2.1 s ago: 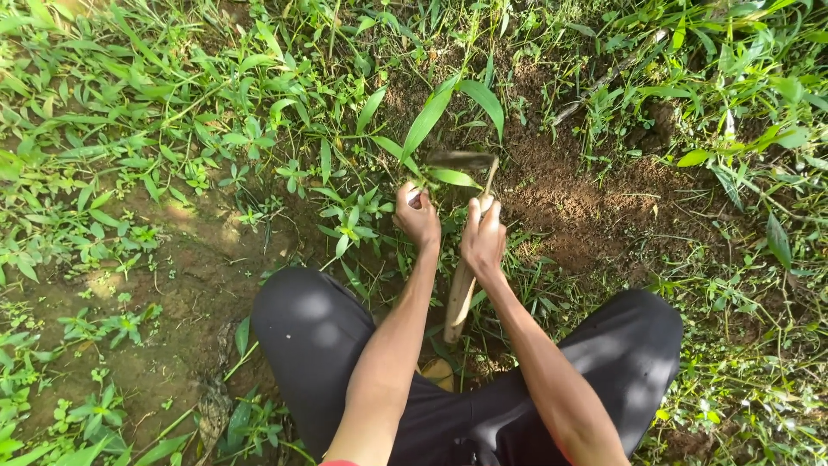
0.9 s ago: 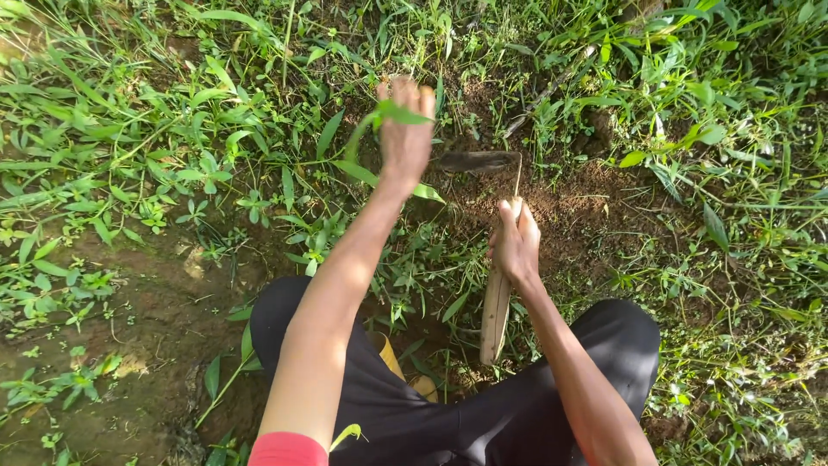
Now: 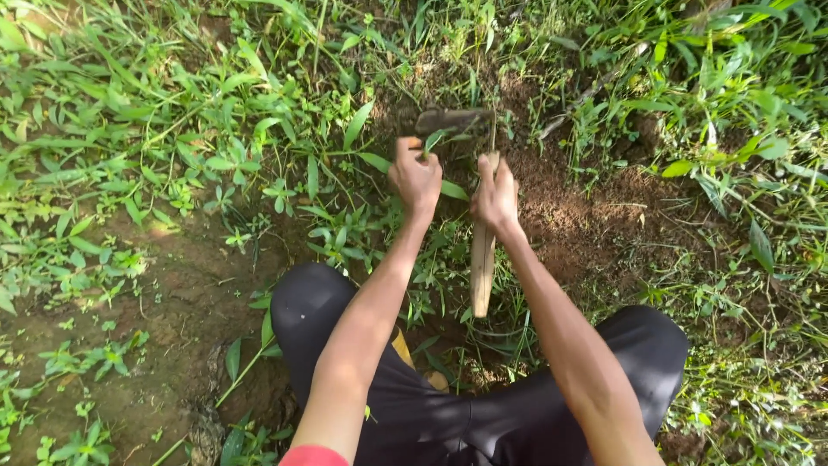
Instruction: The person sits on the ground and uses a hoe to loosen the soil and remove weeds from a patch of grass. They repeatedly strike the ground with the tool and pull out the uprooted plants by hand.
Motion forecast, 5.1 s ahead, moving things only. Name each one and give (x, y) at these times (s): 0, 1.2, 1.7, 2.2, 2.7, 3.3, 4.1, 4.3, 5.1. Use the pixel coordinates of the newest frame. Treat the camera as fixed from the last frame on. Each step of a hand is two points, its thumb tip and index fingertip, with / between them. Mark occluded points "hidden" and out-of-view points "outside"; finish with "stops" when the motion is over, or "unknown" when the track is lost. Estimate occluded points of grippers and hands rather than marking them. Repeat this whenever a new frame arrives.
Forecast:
small hand hoe with wooden handle: (486, 192) (514, 225) (517, 178) (507, 193) (484, 210) (485, 213) (499, 233) (522, 218) (584, 216)
weed with long broad leaves: (431, 142) (441, 154) (447, 143) (423, 147) (427, 160) (426, 164) (424, 198) (441, 226) hidden
left hand: (425, 156)/(420, 143) (438, 178)/(436, 163) (451, 158)/(443, 137) (424, 161)/(409, 138) (426, 165)/(409, 150) (424, 173)/(414, 161) (422, 207)/(413, 196) (444, 241)/(440, 221) (481, 297)/(490, 296)
right hand: (484, 152)/(493, 161) (514, 195)/(506, 209) (517, 143)/(509, 157) (504, 160)/(498, 174) (481, 179)/(479, 191) (483, 182)/(481, 193) (493, 202)/(488, 211) (523, 187)/(510, 198) (590, 187)/(571, 198)

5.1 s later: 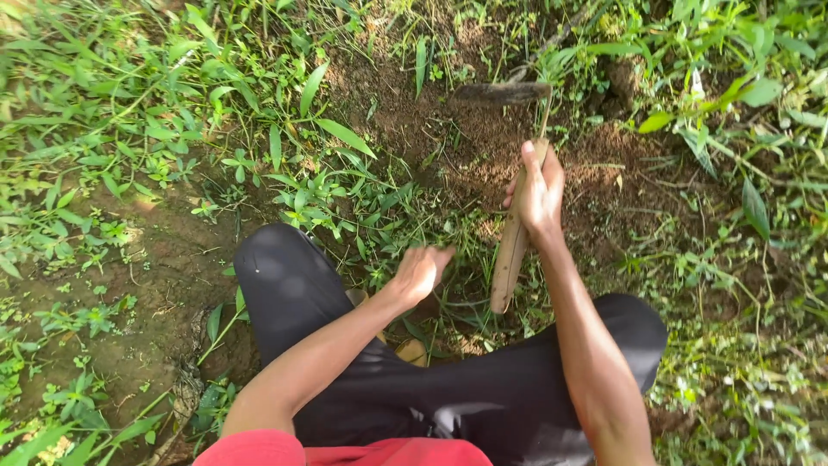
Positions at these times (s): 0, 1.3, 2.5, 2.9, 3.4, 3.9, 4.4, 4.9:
small hand hoe with wooden handle: (529, 177) (527, 270) (478, 292) (487, 291) (480, 286) (444, 238) (446, 242) (444, 257)
left hand: (439, 264)/(451, 263) (458, 231)/(444, 217) (440, 236)/(443, 233) (456, 235)/(460, 230) (448, 198)/(453, 178) (417, 201)/(399, 194) (424, 209)/(418, 213) (430, 232)/(420, 217)
right hand: (531, 144)/(519, 158) (531, 246)/(541, 247) (494, 262)/(478, 278) (488, 256)/(492, 271) (493, 257)/(479, 264) (435, 209)/(435, 224) (445, 218)/(442, 225) (443, 229)/(441, 239)

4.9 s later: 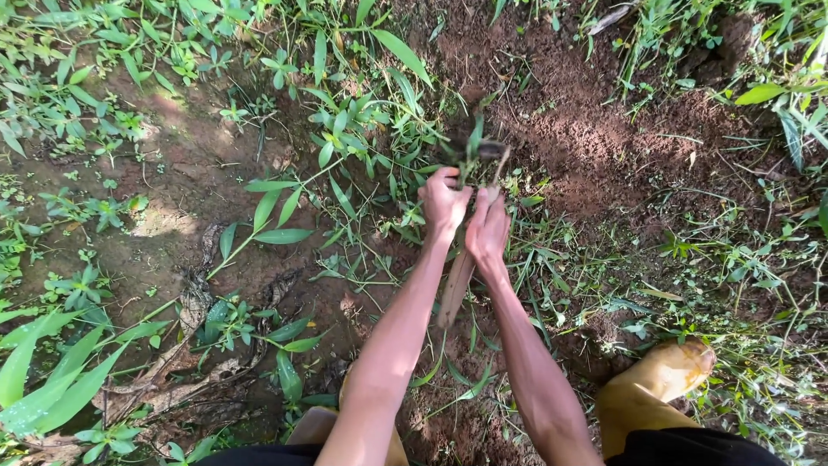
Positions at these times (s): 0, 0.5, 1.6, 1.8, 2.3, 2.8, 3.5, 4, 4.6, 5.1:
small hand hoe with wooden handle: (481, 217) (496, 219) (523, 237) (557, 234) (509, 251) (501, 255) (529, 302) (562, 292) (570, 287) (566, 286)
left hand: (468, 189)/(460, 173) (432, 201)/(429, 196) (475, 216)/(476, 204) (478, 215)/(478, 200) (456, 225)/(446, 208) (445, 227)/(444, 217) (508, 238)/(516, 228) (510, 243)/(509, 231) (518, 237)/(513, 221) (520, 241)/(520, 229)
right hand: (487, 188)/(479, 199) (507, 194)/(507, 193) (531, 203)/(525, 215) (578, 217)/(557, 222) (523, 217)/(504, 232) (514, 224)/(498, 242) (548, 280)/(526, 287) (596, 276)/(568, 276) (593, 261)/(571, 270) (589, 259)/(570, 268)

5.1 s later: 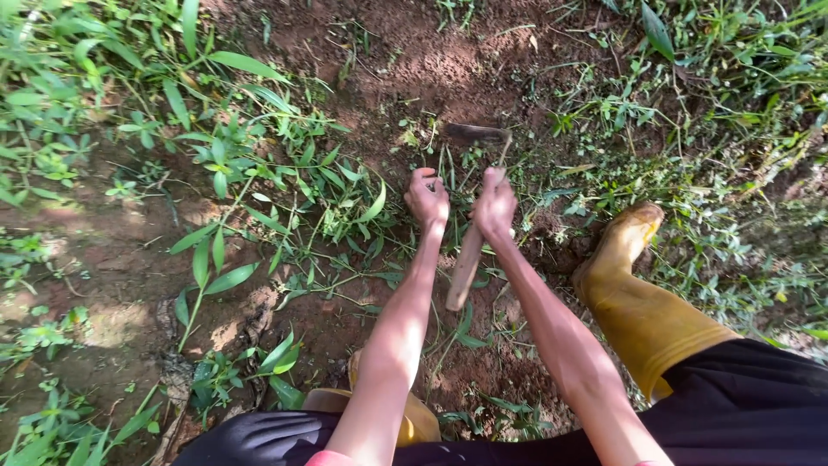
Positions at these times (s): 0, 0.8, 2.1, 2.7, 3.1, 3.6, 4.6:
small hand hoe with wooden handle: (485, 201) (488, 190) (479, 201) (480, 202) (481, 199) (487, 196) (497, 187)
left hand: (437, 184)/(432, 173) (437, 185)/(431, 178) (441, 186)/(438, 181) (438, 186)/(436, 182) (437, 187)/(435, 182) (442, 200)/(440, 193) (445, 186)/(435, 171)
right hand: (490, 168)/(483, 185) (500, 167)/(484, 181) (480, 168)/(473, 187) (482, 171)/(474, 190) (480, 169)/(473, 188) (494, 165)/(481, 184) (500, 154)/(491, 169)

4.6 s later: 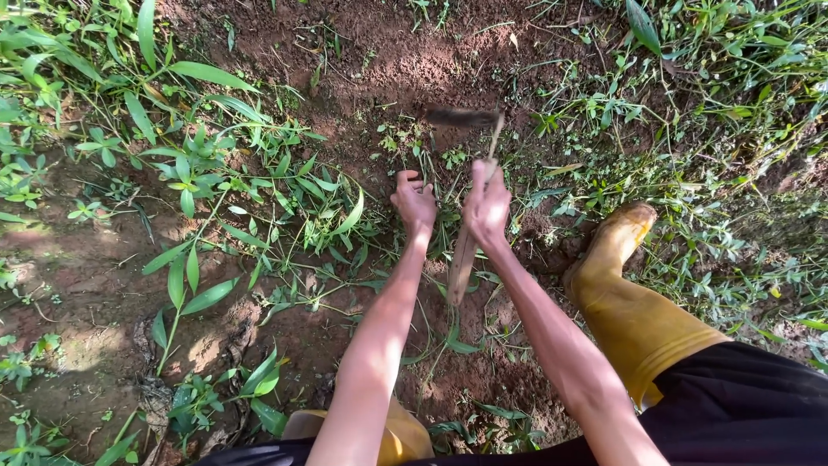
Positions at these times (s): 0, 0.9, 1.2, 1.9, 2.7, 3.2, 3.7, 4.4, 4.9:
small hand hoe with wooden handle: (479, 192) (471, 204) (470, 204) (474, 203) (464, 217) (466, 212) (477, 216) (477, 232) (441, 202)
left hand: (429, 189)/(417, 175) (437, 186)/(426, 179) (436, 187)/(424, 181) (435, 192)/(426, 185) (435, 196)/(430, 190) (437, 249)/(443, 252) (418, 198)/(421, 192) (406, 153)/(394, 138) (395, 165)/(393, 161)
right hand: (480, 157)/(473, 172) (475, 166)/(469, 180) (475, 171)/(465, 187) (474, 165)/(470, 186) (458, 177)/(461, 190) (465, 174)/(458, 194) (483, 185)/(470, 205) (480, 198)/(473, 219) (438, 169)/(434, 187)

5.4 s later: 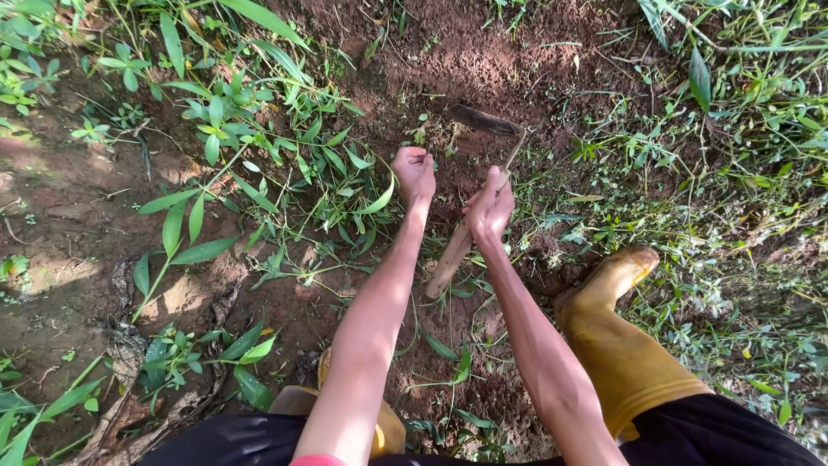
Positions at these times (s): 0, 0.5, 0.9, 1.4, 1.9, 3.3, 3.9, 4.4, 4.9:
small hand hoe with wooden handle: (484, 197) (469, 208) (463, 231) (468, 185) (475, 183) (471, 188) (462, 194) (471, 201) (482, 192)
left hand: (429, 157)/(426, 152) (431, 163)/(425, 158) (430, 174)/(425, 166) (417, 125)/(403, 127) (423, 129)/(415, 120) (425, 140)/(424, 135) (424, 166)/(422, 161) (432, 187)/(433, 181) (420, 166)/(412, 149)
right hand: (497, 165)/(482, 182) (465, 172)/(462, 191) (458, 194)/(456, 216) (471, 152)/(465, 169) (475, 151)/(471, 168) (458, 152)/(467, 172) (453, 162)/(454, 180) (470, 167)/(466, 185) (482, 166)/(481, 180)

